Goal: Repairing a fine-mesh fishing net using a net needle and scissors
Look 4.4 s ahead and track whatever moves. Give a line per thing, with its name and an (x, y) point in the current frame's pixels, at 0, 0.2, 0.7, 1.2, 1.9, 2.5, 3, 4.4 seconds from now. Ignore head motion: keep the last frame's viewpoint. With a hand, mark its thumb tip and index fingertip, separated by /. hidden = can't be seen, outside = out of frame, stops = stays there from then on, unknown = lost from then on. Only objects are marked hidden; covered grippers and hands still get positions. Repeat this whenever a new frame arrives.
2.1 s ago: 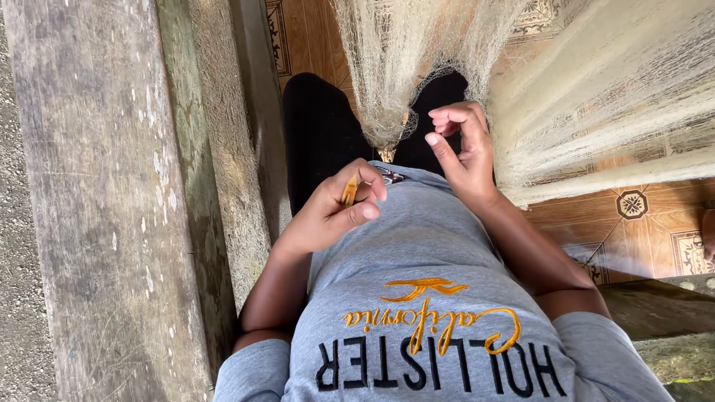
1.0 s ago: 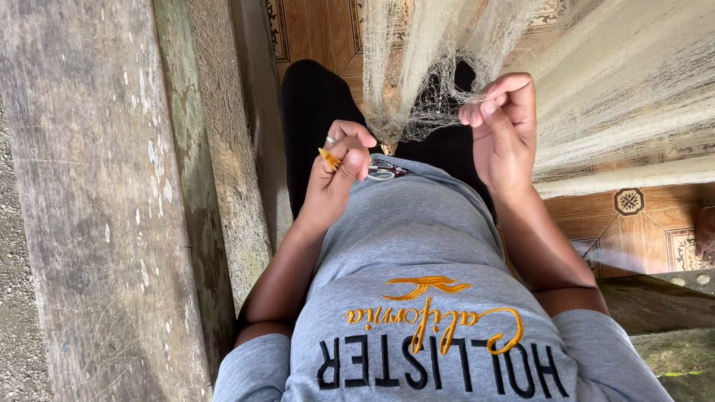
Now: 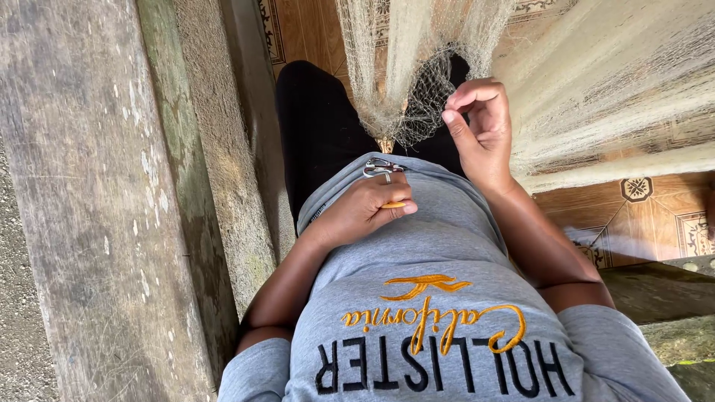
orange net needle: (390, 205) (393, 210) (398, 214) (391, 202) (316, 157) (386, 203) (411, 189) (368, 119)
white fine-mesh fishing net: (422, 61) (416, 54) (416, 54) (436, 54) (431, 75) (427, 78) (429, 76) (457, 78)
left hand: (414, 206)/(416, 207) (418, 214)/(400, 219) (422, 216)/(428, 213) (414, 204)/(402, 210) (347, 153)/(338, 184) (413, 203)/(391, 208) (431, 191)/(424, 185) (394, 116)/(391, 126)
right hand: (445, 107)/(463, 103) (456, 108)/(471, 98) (433, 128)/(435, 119) (448, 113)/(448, 116) (470, 120)/(481, 104) (440, 139)/(443, 103) (486, 118)/(476, 137) (467, 126)/(473, 123)

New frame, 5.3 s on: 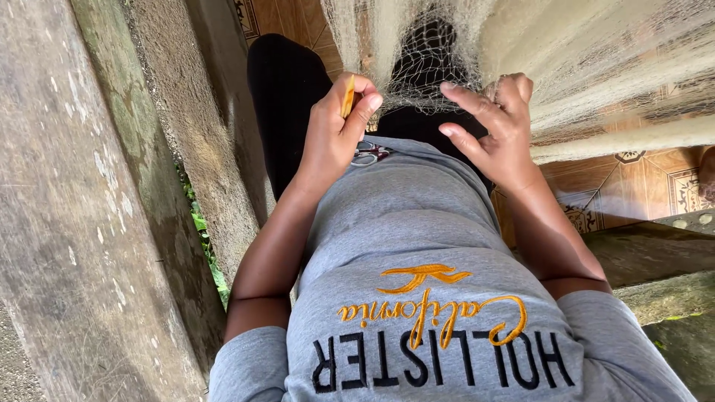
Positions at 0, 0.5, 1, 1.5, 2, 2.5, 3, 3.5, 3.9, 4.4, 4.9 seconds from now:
orange net needle: (347, 100) (376, 125) (375, 146) (428, 208) (360, 176) (363, 169) (372, 150) (365, 136) (397, 168) (395, 164) (377, 154)
white fine-mesh fishing net: (427, 54) (425, 61) (429, 62) (434, 64) (449, 61) (450, 57) (431, 58) (434, 51) (435, 53) (437, 53) (443, 53)
left hand: (376, 96)/(372, 103) (405, 129)/(393, 103) (395, 144)/(370, 120) (437, 201)/(448, 189) (400, 165)/(410, 161) (402, 163)/(410, 160) (404, 144)/(409, 141) (395, 131)/(403, 130) (418, 164)/(426, 158) (421, 158)/(429, 153) (405, 145)/(413, 142)
right hand: (443, 127)/(451, 86) (462, 112)/(468, 108) (484, 109)/(488, 114) (486, 103)/(494, 79) (487, 87)/(506, 97) (509, 105)/(524, 94) (505, 119)/(541, 114) (499, 115)/(476, 134) (517, 114)/(492, 112) (518, 121)/(524, 126) (516, 113)/(494, 131)

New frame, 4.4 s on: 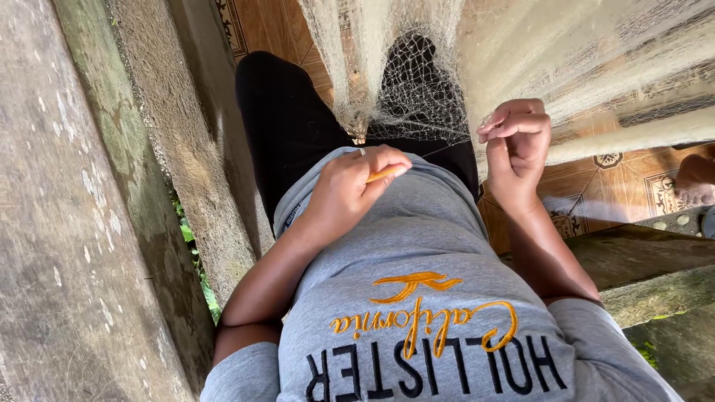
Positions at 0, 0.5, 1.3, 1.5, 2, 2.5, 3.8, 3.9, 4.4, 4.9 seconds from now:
orange net needle: (381, 174) (364, 165) (414, 202) (434, 205) (431, 190) (417, 164) (386, 173) (387, 185) (400, 155) (412, 138)
white fine-mesh fishing net: (417, 69) (423, 69) (416, 73) (417, 74) (425, 76) (435, 75) (422, 72) (420, 72) (416, 72) (416, 67)
left hand: (405, 168)/(413, 163) (390, 156)/(397, 153) (430, 194)/(437, 189) (447, 194)/(459, 181) (454, 176)/(473, 156) (438, 156)/(456, 149) (410, 170)/(417, 152) (410, 186)/(411, 148) (425, 155)/(432, 129) (431, 144)/(431, 136)
right hand: (496, 131)/(502, 136) (494, 123)/(474, 141) (474, 149)/(455, 134) (479, 135)/(470, 121) (489, 139)/(485, 112) (477, 146)/(476, 127) (449, 134)/(453, 126) (450, 128)/(455, 119) (453, 129)/(462, 123) (451, 137)/(458, 131)

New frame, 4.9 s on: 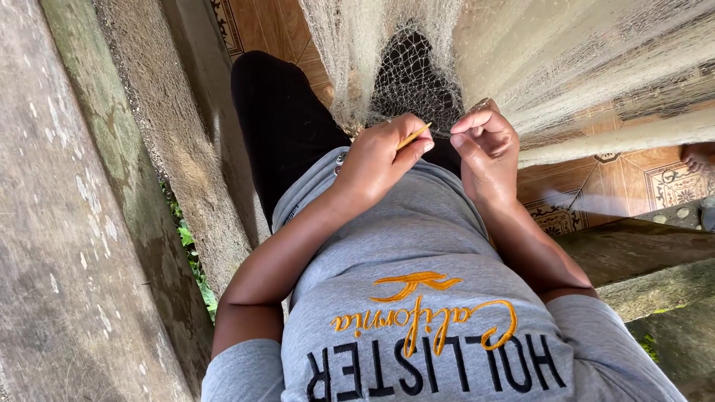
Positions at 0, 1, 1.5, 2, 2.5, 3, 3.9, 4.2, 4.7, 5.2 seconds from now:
orange net needle: (410, 138) (385, 146) (369, 140) (387, 148) (401, 152) (407, 157) (398, 161) (359, 164) (242, 198) (335, 176)
white fine-mesh fishing net: (413, 67) (411, 69) (412, 67) (414, 56) (415, 55) (413, 54) (410, 52) (398, 58) (388, 64) (391, 75)
left hand: (430, 145)/(429, 137) (404, 145)/(403, 140) (393, 140)/(383, 122) (382, 160)/(389, 137) (390, 158)/(398, 145) (396, 162)/(407, 152) (403, 173)/(402, 167) (378, 172)/(394, 157) (235, 203)/(241, 191) (356, 188)/(336, 185)
right hand: (449, 137)/(457, 131) (439, 134)/(442, 115) (426, 138)/(433, 130) (423, 143)/(427, 134) (419, 153)/(424, 143) (416, 155)/(423, 146) (395, 160)/(402, 152) (385, 162)/(399, 155) (387, 149)/(390, 141) (412, 140)/(400, 133)

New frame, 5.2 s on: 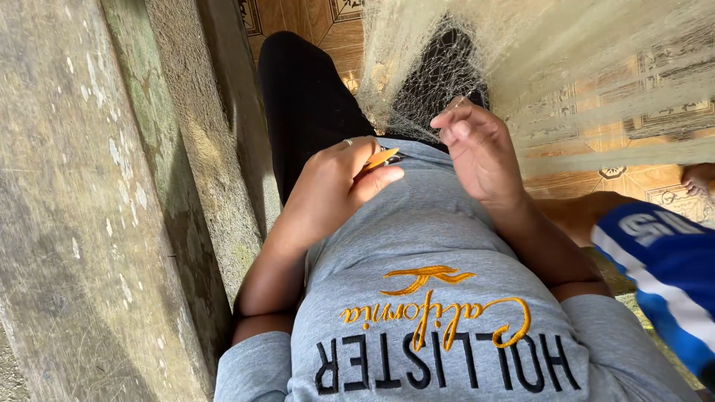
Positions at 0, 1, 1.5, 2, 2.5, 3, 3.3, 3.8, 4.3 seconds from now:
orange net needle: (379, 159) (406, 119) (430, 127) (415, 156) (419, 150) (428, 147) (433, 148) (451, 141) (464, 147)
white fine-mesh fishing net: (441, 61) (451, 66) (456, 66) (455, 67) (457, 68) (457, 66) (461, 65) (455, 65) (454, 65)
left hand: (400, 173)/(377, 169) (427, 128)/(403, 130) (446, 137)/(424, 133) (433, 165)/(412, 160) (436, 159)/(417, 155) (444, 157)/(426, 150) (448, 160)/(444, 137) (438, 149)/(457, 129) (452, 155)/(461, 140)
right hand: (454, 131)/(442, 123) (459, 148)/(460, 130) (459, 154)/(462, 139) (461, 159)/(466, 145) (465, 162)/(471, 147) (471, 160)/(477, 150) (481, 148)/(483, 143) (477, 149)/(480, 142) (475, 158)/(479, 152)

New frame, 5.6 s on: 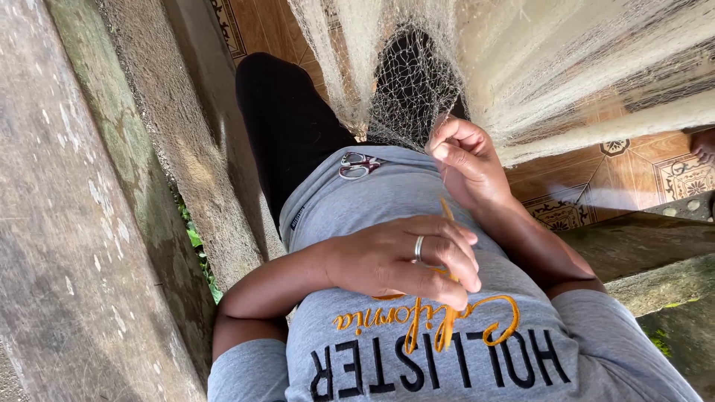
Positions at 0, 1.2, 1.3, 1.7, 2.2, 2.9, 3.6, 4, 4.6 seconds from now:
orange net needle: (449, 251) (404, 158) (403, 157) (400, 160) (401, 162) (436, 178) (361, 162) (368, 158) (371, 153)
left hand: (454, 301)/(473, 312) (378, 161)/(400, 150) (381, 162)/(398, 148) (379, 161)/(397, 153) (385, 159)/(403, 154) (445, 191)/(458, 185) (394, 166)/(379, 125) (394, 165)/(376, 168) (388, 155)/(375, 170)
right hand: (435, 150)/(436, 148) (433, 152)/(433, 150) (433, 153)/(432, 149) (432, 157)/(433, 153) (432, 159)/(432, 157) (429, 154)/(431, 153) (420, 144)/(420, 140) (416, 144)/(418, 140) (408, 148)/(412, 144)

